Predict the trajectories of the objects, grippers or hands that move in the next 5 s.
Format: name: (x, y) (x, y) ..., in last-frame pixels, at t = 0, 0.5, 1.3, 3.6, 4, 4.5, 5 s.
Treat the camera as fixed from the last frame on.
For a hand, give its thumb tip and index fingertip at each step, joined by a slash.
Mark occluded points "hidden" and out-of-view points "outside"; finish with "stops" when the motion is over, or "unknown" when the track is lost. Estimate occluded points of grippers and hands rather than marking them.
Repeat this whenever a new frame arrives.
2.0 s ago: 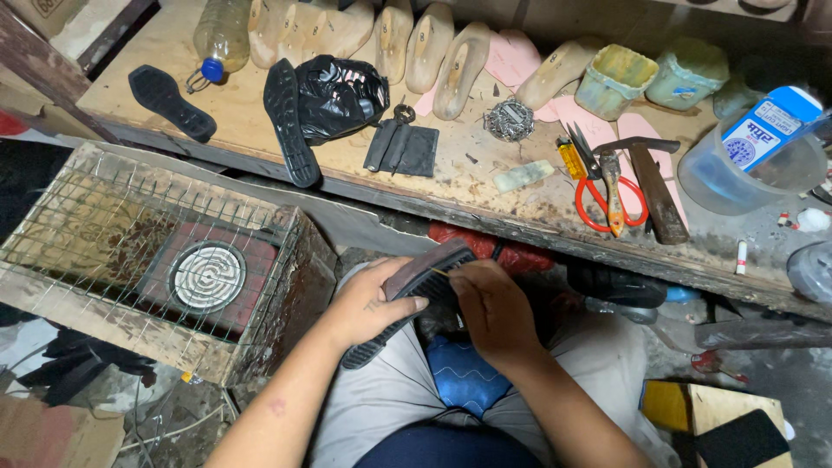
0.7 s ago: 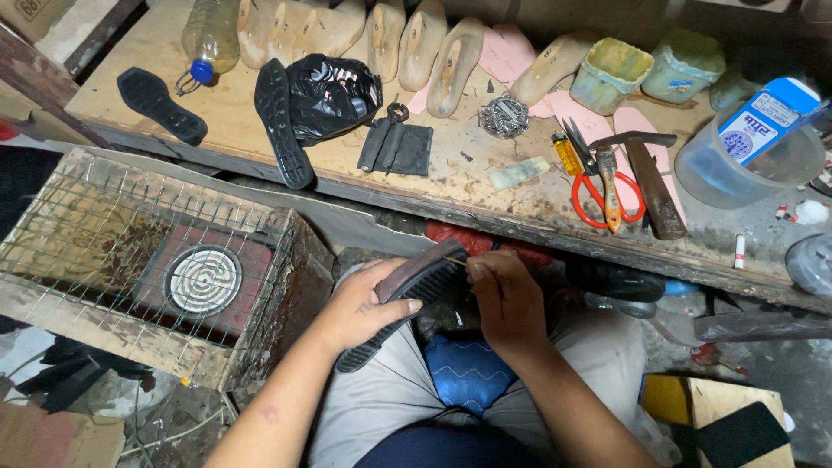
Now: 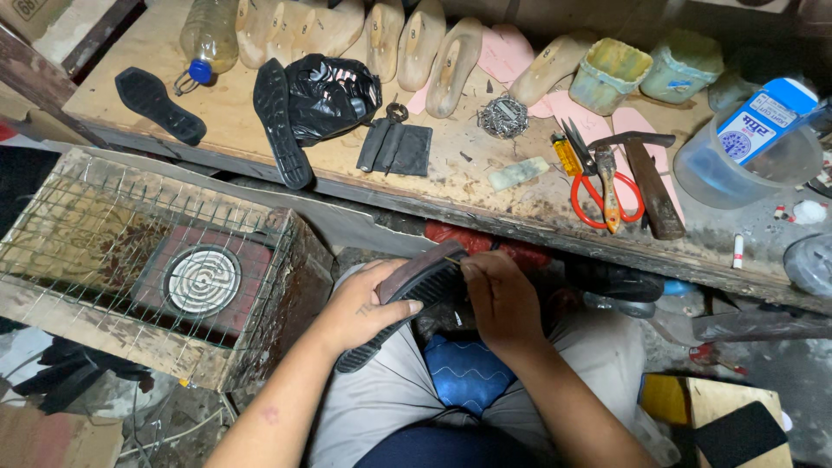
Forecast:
brown leather shoe on a last: (415, 268) (373, 261) (334, 281) outside stops
black rubber sole: (407, 296) (390, 283) (414, 270) (381, 279) (391, 240) (377, 87) (377, 103)
left hand: (416, 310)/(414, 265) (394, 284)/(393, 246) (336, 285)/(330, 254) outside (297, 258)/(306, 251) (319, 229)/(321, 220) (296, 144)/(300, 154)
right hand: (471, 267)/(467, 265) (477, 263)/(469, 252) (417, 336)/(421, 290) (402, 321)/(385, 299) (432, 288)/(412, 248) (425, 137)/(421, 121) (437, 246)/(432, 242)

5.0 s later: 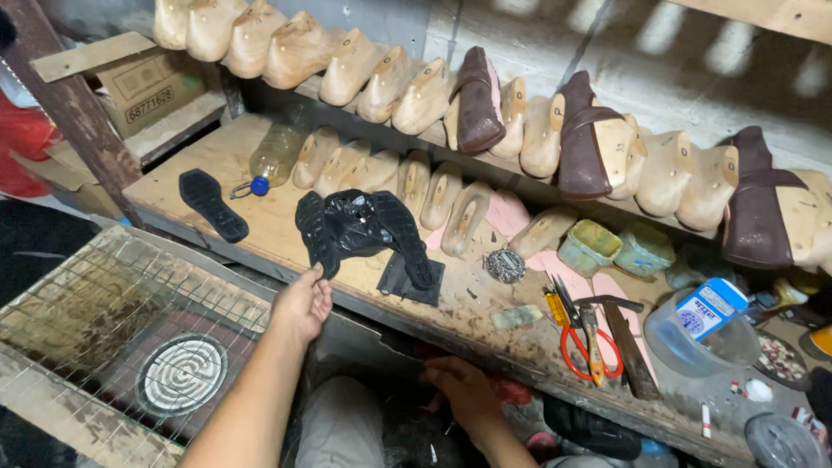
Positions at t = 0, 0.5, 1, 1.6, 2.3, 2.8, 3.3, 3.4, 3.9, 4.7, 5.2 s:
black rubber sole: (317, 234) (441, 289) (413, 355) (424, 380) (393, 377) (374, 420) (363, 442) (367, 447) (382, 464) (459, 419) (349, 415)
brown strapped shoe on a last: (589, 138) (589, 138) (589, 138) (589, 138) (589, 138) (585, 138) (569, 157) (529, 204) (329, 343) (368, 414) (307, 427)
thin yellow marking stick: hidden hidden hidden hidden (437, 432) (509, 357) (575, 288) (524, 346) hidden hidden hidden
left hand: (321, 255)/(321, 263) (413, 369)/(409, 337) (392, 343)/(399, 308) (398, 351)/(407, 320) (369, 332)/(382, 307) (341, 367)/(357, 357) (341, 396)/(326, 393) (344, 397)/(304, 386) (360, 401)/(350, 366) (341, 454)/(324, 387) (328, 456)/(323, 395)
right hand: (432, 370)/(426, 365) (441, 357)/(432, 340) (425, 407)/(409, 397) (446, 411)/(417, 363) (414, 438)/(413, 368) (603, 160)/(585, 173) (606, 228)/(585, 229) (563, 276)/(540, 267) (409, 433)/(405, 421) (443, 398)/(438, 369) (356, 452)/(345, 386)

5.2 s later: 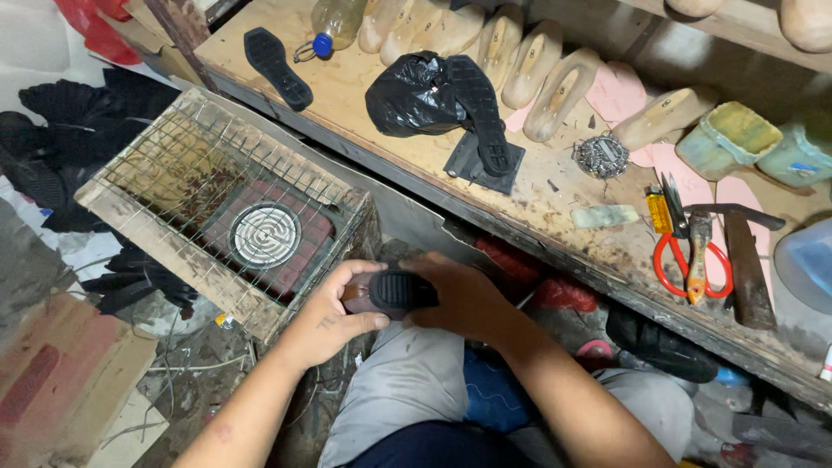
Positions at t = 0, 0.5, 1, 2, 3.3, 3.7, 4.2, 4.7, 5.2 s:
black rubber sole: (406, 291) (407, 281) (407, 285) (398, 281) (433, 292) (432, 291) (449, 267) (429, 272) (436, 275)
brown strapped shoe on a last: (365, 295) (368, 289) (368, 290) (393, 305) (419, 267) (417, 267) (427, 265) (455, 289) (418, 264)
thin yellow marking stick: hidden hidden hidden hidden (511, 262) (509, 264) (531, 207) (524, 202) (517, 196)
left hand: (385, 323)/(383, 270) (392, 316)/(394, 264) (393, 314)/(394, 264) (329, 276)/(332, 259) (422, 359)/(424, 296) (423, 359)/(423, 289) (427, 347)/(433, 292) (415, 356)/(423, 316) (419, 362)/(423, 303)
right hand: (411, 324)/(404, 265) (405, 315)/(408, 255) (408, 319)/(409, 269) (464, 322)/(477, 274) (463, 266)/(474, 235) (463, 262)/(477, 232) (492, 205)/(496, 188) (473, 181)/(470, 182) (479, 192)/(478, 184)

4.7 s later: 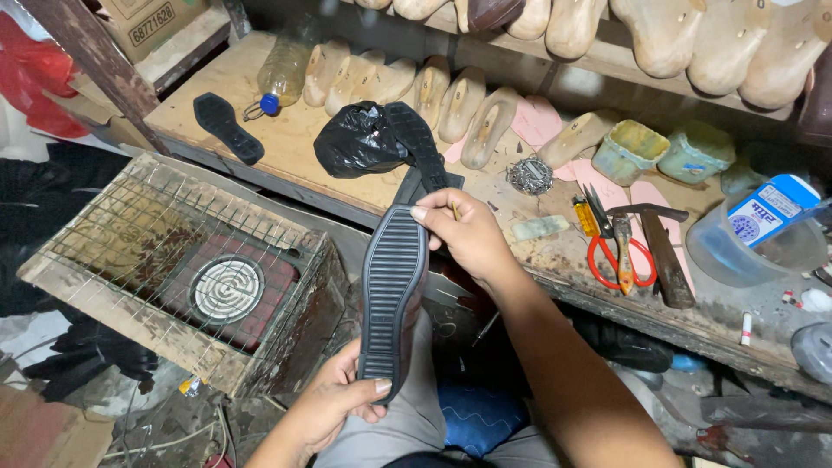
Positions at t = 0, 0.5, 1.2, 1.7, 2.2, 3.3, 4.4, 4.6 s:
black rubber sole: (390, 299) (397, 300) (409, 284) (394, 299) (397, 301) (374, 314) (388, 337) (385, 338)
brown strapped shoe on a last: (413, 309) (377, 291) (385, 271) (379, 319) (380, 319) (351, 283) (366, 294) (362, 291)
thin yellow marking stick: (468, 223) (461, 219) hidden hidden hidden hidden (377, 288) (366, 290)
left hand: (387, 383)/(392, 344) (392, 389)/(390, 332) (348, 352)/(338, 280) (337, 270)/(325, 247) (369, 265)/(365, 242) (359, 327)/(349, 270) (352, 314)/(347, 276) (352, 316)/(346, 277)
right hand: (420, 210)/(418, 211) (427, 219)/(425, 212) (484, 232)/(479, 223) (466, 328)/(456, 319) (417, 332)/(425, 292) (376, 343)/(394, 301) (402, 299)/(394, 292) (389, 302)/(381, 296)

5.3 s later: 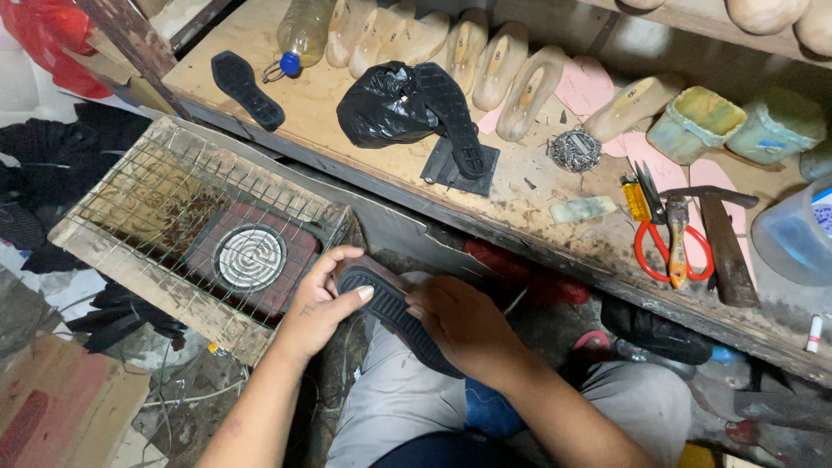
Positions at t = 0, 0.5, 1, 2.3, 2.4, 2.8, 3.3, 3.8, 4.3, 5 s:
black rubber sole: (398, 317) (407, 305) (406, 269) (411, 270) (409, 264) (411, 258) (408, 252) (408, 269) (410, 294) (404, 309)
brown strapped shoe on a last: (389, 278) (396, 320) (399, 296) (413, 306) (419, 309) (389, 253) (390, 256) (389, 261) (375, 272) (372, 272)
thin yellow marking stick: (408, 278) (421, 282) hidden (417, 275) (416, 270) (423, 266) (432, 261) (440, 256) (439, 265) hidden
left hand: (368, 294)/(362, 255) (374, 279)/(367, 244) (394, 255)/(381, 229) (409, 260)/(382, 227) (416, 266)/(379, 229) (421, 275)/(378, 230) (421, 269)/(385, 232) (421, 278)/(388, 237) (412, 290)/(387, 249) (394, 304)/(374, 261)
right hand: (416, 314)/(414, 300) (438, 302)/(435, 295) (422, 304)/(414, 298) (433, 295)/(430, 286) (435, 287)/(430, 280) (414, 284)/(415, 283) (404, 272)/(413, 270) (416, 256)/(420, 253) (414, 267)/(416, 263) (406, 282)/(403, 280)

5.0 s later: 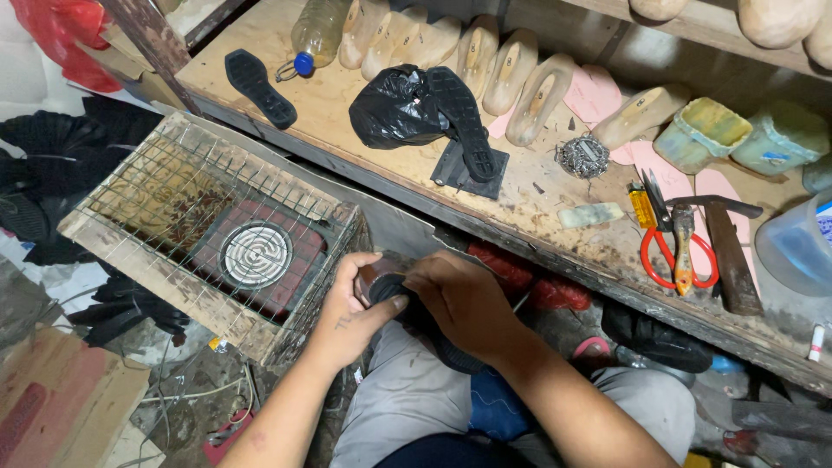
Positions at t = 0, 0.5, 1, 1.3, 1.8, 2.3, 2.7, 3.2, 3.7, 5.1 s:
black rubber sole: (411, 309) (401, 313) (403, 301) (409, 291) (417, 300) (420, 289) (411, 292) (424, 303) (424, 313) (429, 319)
brown strapped shoe on a last: (380, 272) (383, 276) (396, 323) (407, 317) (395, 281) (397, 245) (383, 247) (417, 234) (420, 243) (424, 249)
thin yellow marking stick: hidden hidden hidden hidden (454, 230) (453, 195) (456, 211) (461, 234) (466, 259) (464, 258)
left hand: (401, 304)/(382, 261) (386, 308)/(368, 265) (337, 292)/(329, 277) (346, 314)/(344, 296) (427, 367)/(404, 281) (425, 251)/(425, 214) (408, 254)/(410, 221) (433, 270)/(431, 239) (437, 273)/(434, 255) (443, 280)/(438, 260)
right hand: (416, 281)/(412, 280) (411, 307)/(410, 294) (492, 291)/(494, 283) (469, 282)/(463, 275) (425, 264)/(406, 223) (444, 246)/(445, 207) (431, 285)/(439, 244) (450, 304)/(459, 263) (493, 297)/(483, 263) (489, 276)/(483, 267)

